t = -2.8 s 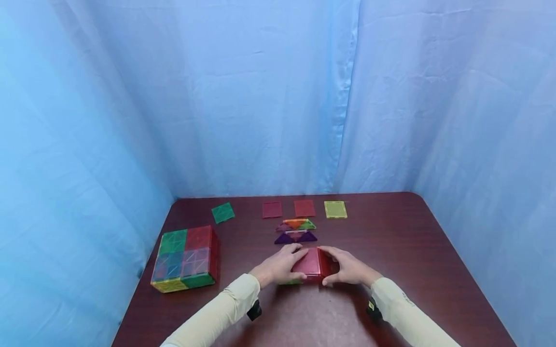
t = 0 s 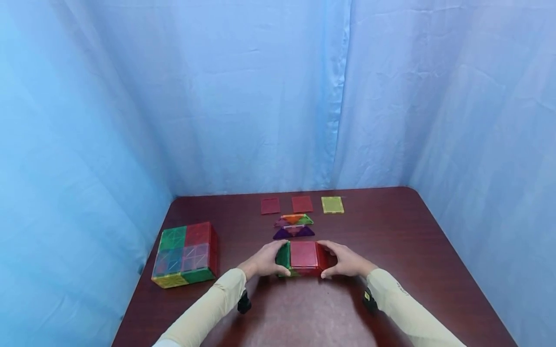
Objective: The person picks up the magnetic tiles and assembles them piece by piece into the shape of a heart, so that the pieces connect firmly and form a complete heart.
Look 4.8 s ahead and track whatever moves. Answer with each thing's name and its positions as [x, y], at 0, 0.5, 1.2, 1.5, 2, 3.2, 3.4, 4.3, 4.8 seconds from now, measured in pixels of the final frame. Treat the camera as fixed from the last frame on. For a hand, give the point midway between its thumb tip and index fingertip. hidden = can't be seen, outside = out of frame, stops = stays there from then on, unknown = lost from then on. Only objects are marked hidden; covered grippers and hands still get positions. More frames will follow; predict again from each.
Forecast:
multicolored magnetic tile box: [186, 254] [186, 254] [186, 254] [187, 254] [196, 258] [295, 283] [311, 278] [329, 271] hidden
green and pink tile trapezoid: [302, 272] [303, 273] [292, 274] [291, 275] [300, 274] [346, 248] [339, 252] [359, 247] hidden
left hand: [295, 255] [288, 252] [176, 225] [172, 234] [185, 235] [276, 265] [287, 263] [307, 270] unknown
right hand: [322, 257] [317, 255] [292, 264] [291, 264] [301, 260] [348, 233] [343, 236] [326, 276] unknown

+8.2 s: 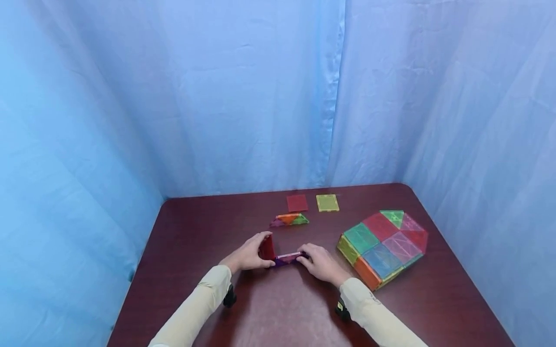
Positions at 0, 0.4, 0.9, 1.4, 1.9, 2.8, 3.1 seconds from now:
pink, orange and green tile trapezoid: [289, 220] [289, 220] [289, 220] [287, 221] [291, 232] [286, 239] [284, 240]
right hand: [301, 256] [299, 258] [301, 225] [297, 220] [301, 231] [295, 239] [293, 240]

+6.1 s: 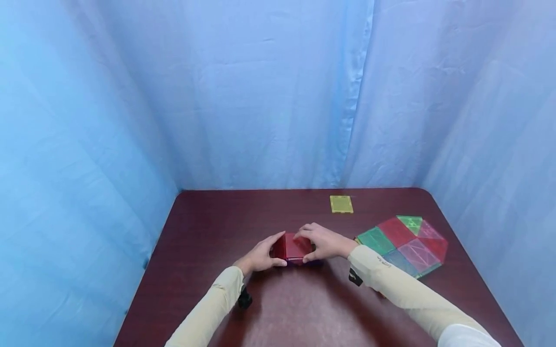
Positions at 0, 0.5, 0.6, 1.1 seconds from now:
left hand: [290, 245] [300, 244] [303, 244] unknown
right hand: [302, 249] [304, 233] [310, 215] unknown

